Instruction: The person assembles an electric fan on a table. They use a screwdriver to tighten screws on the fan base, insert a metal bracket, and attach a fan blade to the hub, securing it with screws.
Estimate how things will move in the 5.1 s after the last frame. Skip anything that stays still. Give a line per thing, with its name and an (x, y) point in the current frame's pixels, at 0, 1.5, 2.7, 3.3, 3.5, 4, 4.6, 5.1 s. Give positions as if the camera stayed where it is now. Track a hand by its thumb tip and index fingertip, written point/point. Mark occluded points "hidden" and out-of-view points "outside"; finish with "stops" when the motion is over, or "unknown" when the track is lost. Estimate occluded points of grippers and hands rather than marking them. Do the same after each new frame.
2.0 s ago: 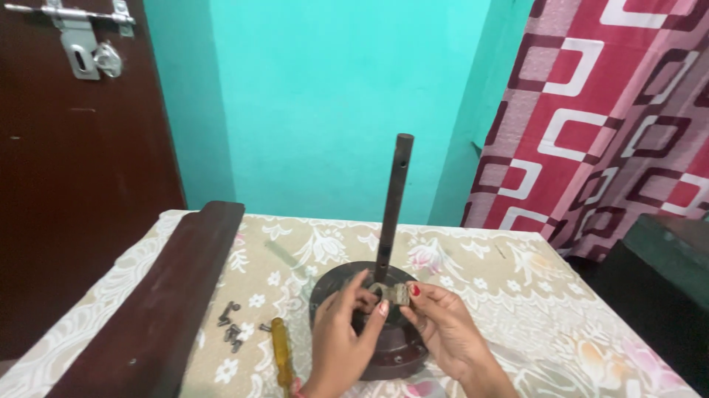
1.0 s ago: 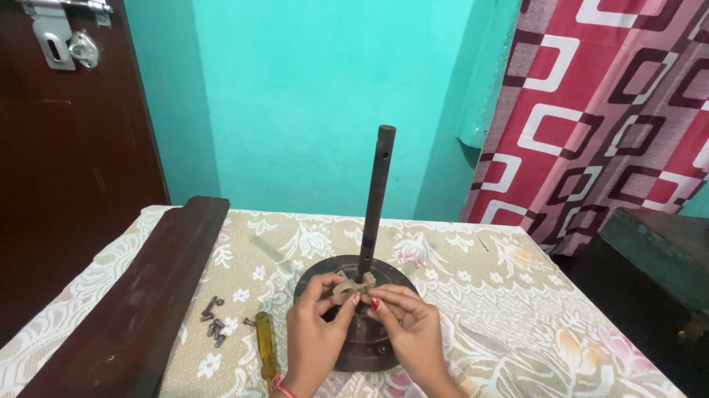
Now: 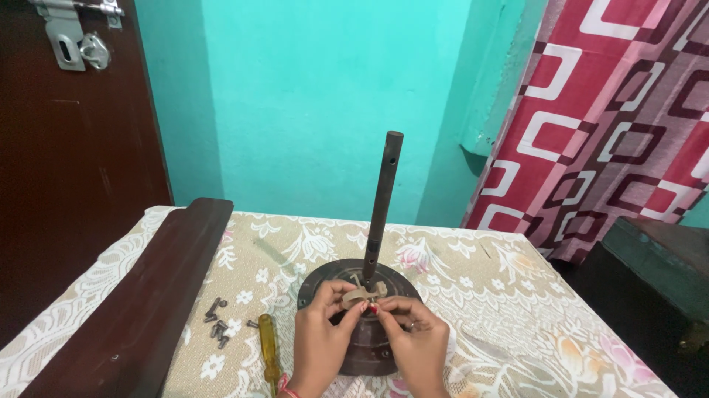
small metal bracket: (363, 295) (367, 283) (373, 283) (373, 277) (373, 277) (371, 280) (375, 282) (377, 283)
left hand: (363, 305)/(354, 293) (359, 291)/(357, 271) (372, 285)/(367, 267) (367, 285)/(364, 267) (368, 284)/(364, 268) (367, 286)/(365, 270) (366, 291)/(364, 276) (371, 292)/(368, 274)
right hand: (381, 311)/(383, 304) (378, 294)/(387, 273) (388, 290)/(392, 273) (385, 291)/(384, 282) (384, 292)/(384, 283) (384, 293)/(381, 275) (333, 287)/(343, 285) (278, 335)/(277, 336)

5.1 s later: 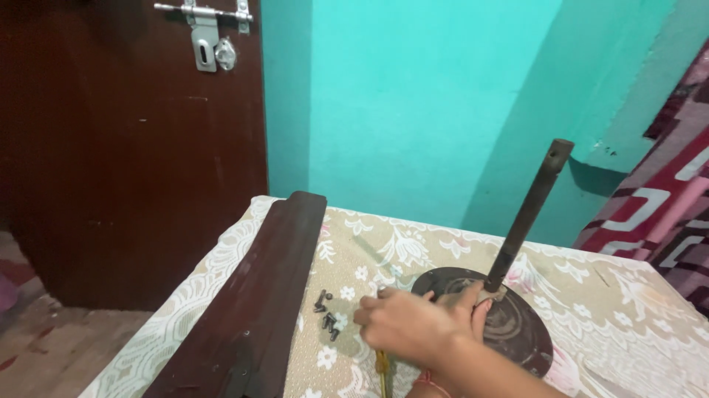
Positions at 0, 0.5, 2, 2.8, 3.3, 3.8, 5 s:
yellow-handled screwdriver: (382, 363) (568, 306) (563, 329) (533, 362) (540, 363) (537, 362) (543, 371)
right hand: (389, 331)/(387, 332) (560, 340)/(574, 308) (562, 359)/(560, 315) outside/(537, 365) outside/(547, 367) outside/(544, 361) outside/(538, 365)

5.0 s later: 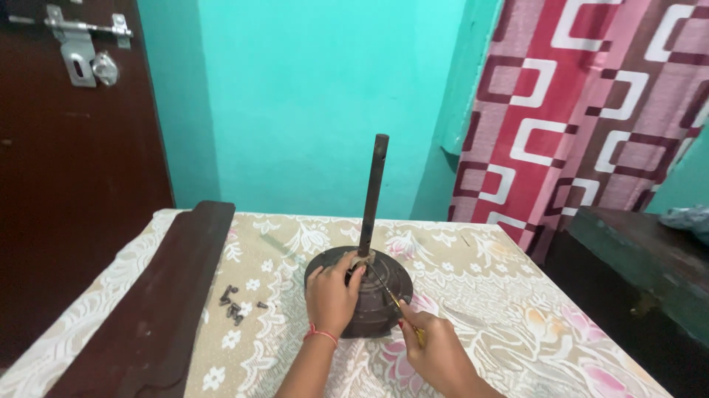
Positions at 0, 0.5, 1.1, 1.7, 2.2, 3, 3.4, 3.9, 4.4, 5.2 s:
yellow-handled screwdriver: (400, 308) (398, 301) (398, 311) (399, 306) (402, 307) (406, 307) (409, 304) (404, 317) (401, 322) (401, 323)
right hand: (404, 330)/(401, 307) (411, 323)/(401, 295) (402, 326)/(408, 308) (411, 328)/(408, 303) (414, 328)/(413, 306) (424, 326)/(425, 317) (427, 325)/(429, 311) (412, 333)/(414, 315) (404, 335)/(411, 327) (405, 333)/(408, 325)

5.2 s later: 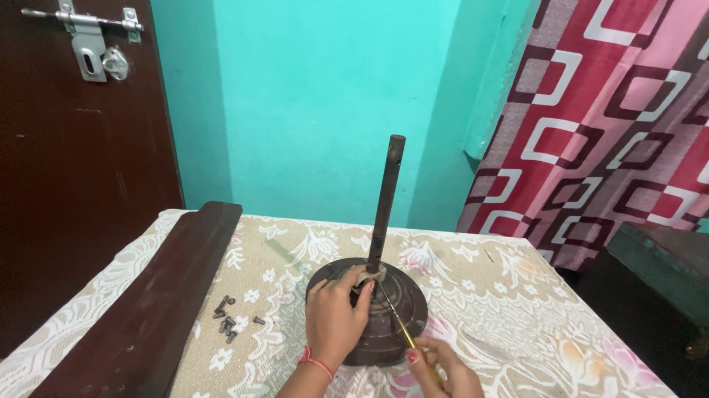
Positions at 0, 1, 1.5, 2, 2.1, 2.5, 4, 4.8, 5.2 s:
yellow-handled screwdriver: (412, 345) (414, 341) (409, 333) (437, 334) (449, 334) (451, 342) (434, 336) (420, 332) (417, 331)
right hand: (416, 358)/(420, 348) (417, 349)/(414, 353) (418, 349)/(410, 357) (415, 321)/(410, 306) (413, 310)/(411, 305) (402, 304)/(406, 301) (398, 307)/(398, 298) stops

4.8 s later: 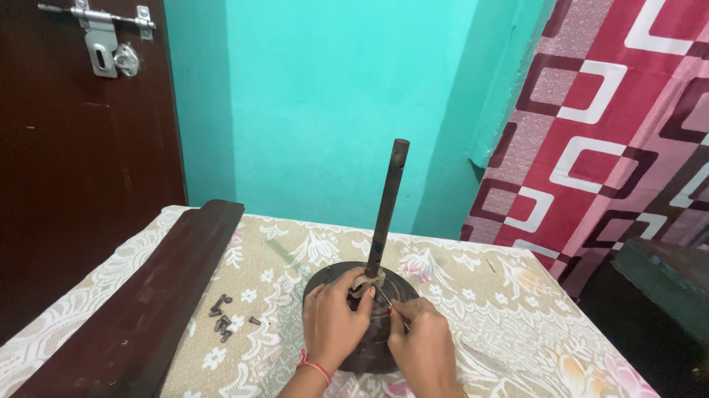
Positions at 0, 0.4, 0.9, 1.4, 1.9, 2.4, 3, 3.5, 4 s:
yellow-handled screwdriver: (419, 338) (419, 337) (420, 344) (409, 328) (414, 328) (407, 330) stops

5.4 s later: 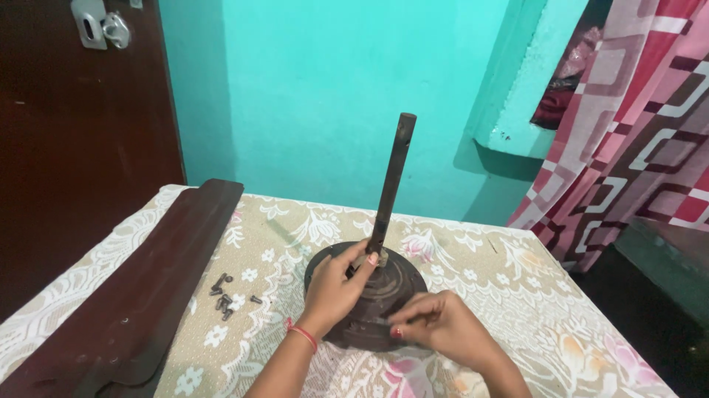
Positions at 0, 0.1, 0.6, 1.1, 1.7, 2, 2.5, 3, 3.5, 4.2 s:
long dark screw: hidden hidden hidden hidden hidden hidden hidden (235, 294) (243, 260) (351, 236)
left hand: (373, 260)/(369, 245) (371, 254)/(366, 239) (382, 269)/(367, 247) (395, 276)/(366, 253) (389, 259)/(356, 244) (341, 265)/(331, 253) (335, 266)/(334, 256) (333, 264)/(331, 255) (335, 260)/(317, 247) (343, 236)/(340, 229)
right hand: (395, 332)/(387, 322) (397, 358)/(389, 348) (392, 294)/(398, 277) (394, 304)/(399, 276) (407, 295)/(412, 266) (312, 270)/(308, 254) (244, 291)/(206, 287) (252, 294)/(248, 292) (252, 267)/(252, 262) (387, 244)/(391, 230)

